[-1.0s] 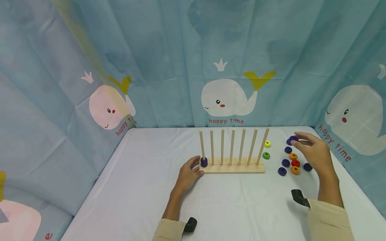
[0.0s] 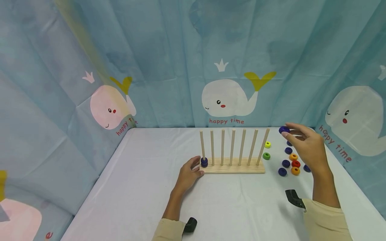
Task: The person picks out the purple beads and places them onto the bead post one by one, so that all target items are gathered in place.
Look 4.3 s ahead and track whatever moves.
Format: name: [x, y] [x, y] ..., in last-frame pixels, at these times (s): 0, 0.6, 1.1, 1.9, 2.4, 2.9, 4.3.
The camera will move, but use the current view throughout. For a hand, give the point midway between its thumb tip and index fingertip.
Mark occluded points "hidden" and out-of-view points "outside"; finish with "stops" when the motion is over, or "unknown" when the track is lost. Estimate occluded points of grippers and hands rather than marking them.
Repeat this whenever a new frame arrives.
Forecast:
purple bead: [283, 130] [281, 125] [270, 123] [252, 123] [241, 125] [231, 127] [211, 131]
right hand: [284, 128] [281, 124] [269, 123] [249, 124] [238, 125] [229, 127] [207, 131]

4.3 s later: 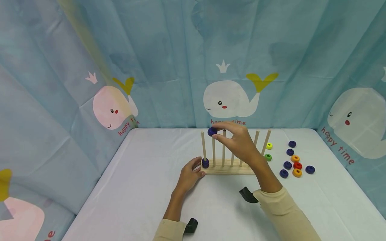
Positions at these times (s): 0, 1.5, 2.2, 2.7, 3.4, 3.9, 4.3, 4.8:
purple bead: [212, 132] [205, 158] stops
right hand: [209, 132] [199, 131] [209, 129] [223, 130] [249, 130] [262, 131] [273, 129] [286, 129]

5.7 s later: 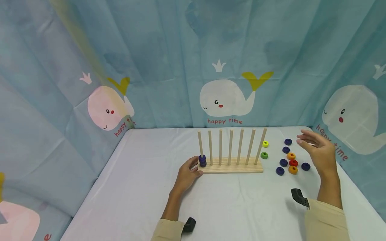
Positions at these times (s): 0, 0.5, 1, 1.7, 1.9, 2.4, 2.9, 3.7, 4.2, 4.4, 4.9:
purple bead: [305, 167] [305, 167] [305, 167] [303, 166] [304, 166] [304, 159] [300, 147] [288, 136] [286, 130] [283, 129] [279, 127]
right hand: [299, 135] [304, 144] [302, 155] [305, 162] [304, 163] [306, 155] [301, 144] [288, 134] [287, 129] [283, 128] [278, 126]

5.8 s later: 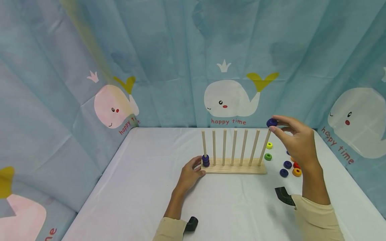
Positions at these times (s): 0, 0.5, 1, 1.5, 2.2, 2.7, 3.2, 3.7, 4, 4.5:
purple bead: [272, 123] [261, 121] [249, 121] [236, 124] [221, 127] [212, 129] [206, 129] [204, 129] [204, 130] [205, 154]
right hand: [270, 123] [259, 122] [247, 122] [233, 124] [217, 127] [208, 129] [202, 130] [200, 130] [200, 130] [203, 129]

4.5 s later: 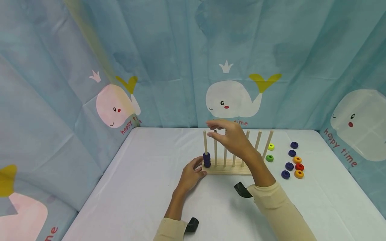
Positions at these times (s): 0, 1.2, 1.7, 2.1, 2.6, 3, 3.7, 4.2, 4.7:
right hand: [204, 130] [240, 130] [260, 134] [271, 134] [285, 134] [289, 138] [290, 148] [288, 156] [289, 161]

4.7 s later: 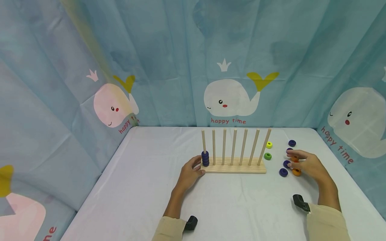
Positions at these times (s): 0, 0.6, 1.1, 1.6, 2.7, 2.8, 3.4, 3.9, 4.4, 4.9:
purple bead: [286, 164] [287, 163] [289, 153] [289, 148] [286, 136] [285, 136] [281, 131] [277, 128] [266, 124] [254, 123]
right hand: [286, 160] [286, 162] [289, 152] [287, 147] [285, 135] [284, 135] [279, 131] [275, 129] [264, 125] [252, 124]

